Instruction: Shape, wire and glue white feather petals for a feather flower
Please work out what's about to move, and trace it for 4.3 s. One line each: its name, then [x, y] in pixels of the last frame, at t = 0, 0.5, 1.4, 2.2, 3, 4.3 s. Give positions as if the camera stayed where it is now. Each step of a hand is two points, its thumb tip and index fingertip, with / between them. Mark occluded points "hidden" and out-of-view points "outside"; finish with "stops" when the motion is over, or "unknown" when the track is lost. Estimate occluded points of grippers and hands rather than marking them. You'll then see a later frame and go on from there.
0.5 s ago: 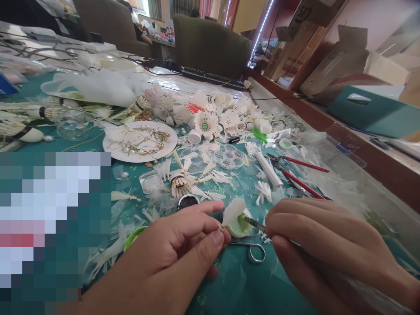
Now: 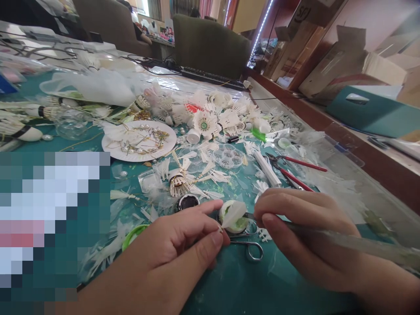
white feather petal on wire stem: [234, 214] [233, 214] [237, 216] [242, 225] [219, 209] [215, 206]
clear-handled glue brush: [328, 238] [316, 203] [289, 179] [291, 180] [304, 186] [347, 211]
left hand: [231, 223]/[236, 253] [230, 226]/[229, 261] [233, 230]/[236, 253] [233, 242]/[249, 271] [241, 238]/[213, 283] [225, 229]/[212, 278]
right hand: [262, 221]/[260, 230] [259, 205]/[255, 219] [259, 177]/[260, 197] [263, 173]/[253, 191] [272, 183]/[257, 199] [314, 206]/[281, 202]

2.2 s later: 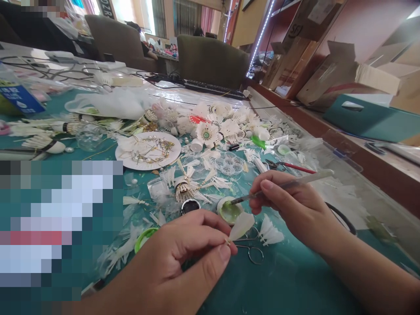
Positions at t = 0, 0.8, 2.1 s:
white feather petal on wire stem: [241, 227] [221, 212] [217, 210]
clear-handled glue brush: [283, 186] [294, 191] [325, 211]
left hand: [233, 241]/[248, 268] [239, 237]/[215, 277] [227, 230]/[215, 275]
right hand: [259, 179]/[251, 196] [266, 189]/[255, 203] [300, 208]/[273, 205]

